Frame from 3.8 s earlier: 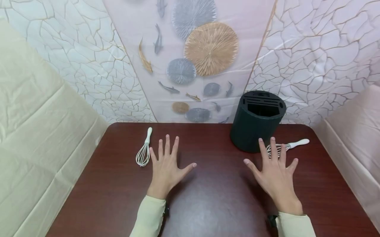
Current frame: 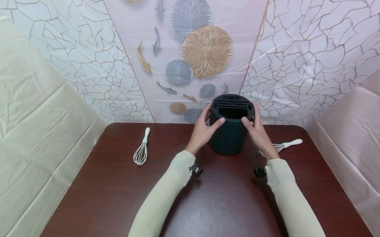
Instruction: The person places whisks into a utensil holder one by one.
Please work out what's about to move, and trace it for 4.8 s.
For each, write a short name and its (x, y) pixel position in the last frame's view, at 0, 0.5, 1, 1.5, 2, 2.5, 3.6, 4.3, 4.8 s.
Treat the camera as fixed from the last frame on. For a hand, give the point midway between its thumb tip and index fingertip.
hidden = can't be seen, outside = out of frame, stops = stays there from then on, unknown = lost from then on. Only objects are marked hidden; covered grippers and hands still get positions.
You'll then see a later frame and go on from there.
dark green utensil holder: (230, 124) (219, 127) (214, 129) (209, 130) stops
white whisk: (143, 145) (143, 145) (143, 145) (143, 145) (143, 145) (143, 145) (143, 145) (150, 147) (157, 148)
left hand: (221, 110) (209, 113) (203, 116) (197, 118) (197, 120) (194, 121) (146, 141) (154, 147) (161, 149)
right hand: (251, 109) (238, 113) (232, 115) (227, 117) (228, 114) (219, 115) stops

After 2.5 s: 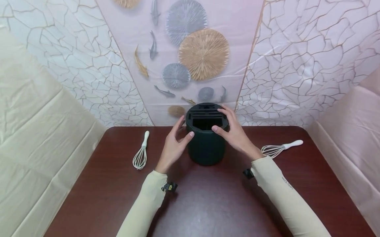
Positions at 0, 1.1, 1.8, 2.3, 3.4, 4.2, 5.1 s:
white whisk: (142, 149) (142, 149) (149, 151) (156, 151) (156, 152) (161, 154) (162, 154)
left hand: (192, 124) (145, 144) (153, 151) (160, 152) (163, 151) (165, 150) (168, 152)

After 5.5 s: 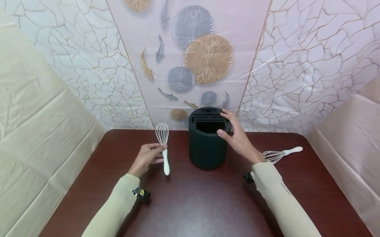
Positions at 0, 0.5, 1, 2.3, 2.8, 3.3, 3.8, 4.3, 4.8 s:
white whisk: (164, 148) (168, 135) (171, 121) (186, 97) (192, 100) (194, 107) (197, 112) (200, 118) (203, 120)
left hand: (170, 146) (172, 134) (177, 121) (192, 95) (195, 97) (194, 94) (203, 100) (207, 113) (213, 120)

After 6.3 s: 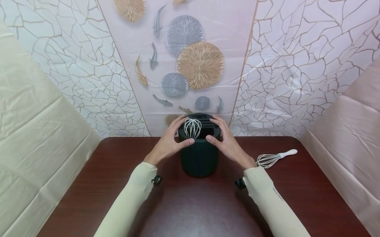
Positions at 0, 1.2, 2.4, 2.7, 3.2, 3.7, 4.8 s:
white whisk: (278, 156) (278, 156) (278, 156) (276, 155) (277, 157) (277, 164) (268, 170)
right hand: (211, 127) (240, 124) (276, 157) (275, 158) (275, 158) (275, 163) (272, 162)

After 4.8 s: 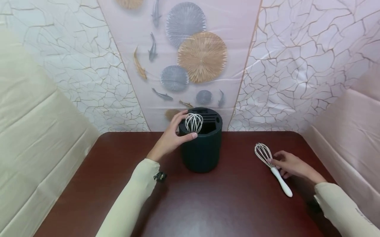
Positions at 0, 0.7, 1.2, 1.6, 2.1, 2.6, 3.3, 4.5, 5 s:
white whisk: (272, 167) (271, 167) (269, 165) (267, 160) (267, 156) (267, 151) (261, 138) (248, 103) (237, 92)
right hand: (274, 158) (271, 155) (271, 156) (268, 150) (269, 148) (269, 142) (265, 128) (256, 91) (248, 81)

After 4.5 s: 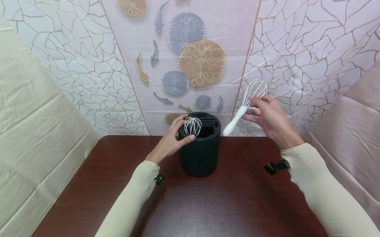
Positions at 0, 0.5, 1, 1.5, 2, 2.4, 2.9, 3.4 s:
white whisk: (245, 107) (235, 97) (223, 101) (214, 110) (208, 119) (206, 124) stops
right hand: (253, 96) (245, 86) (231, 89) (220, 102) (211, 114) (209, 120) (209, 122) (208, 124)

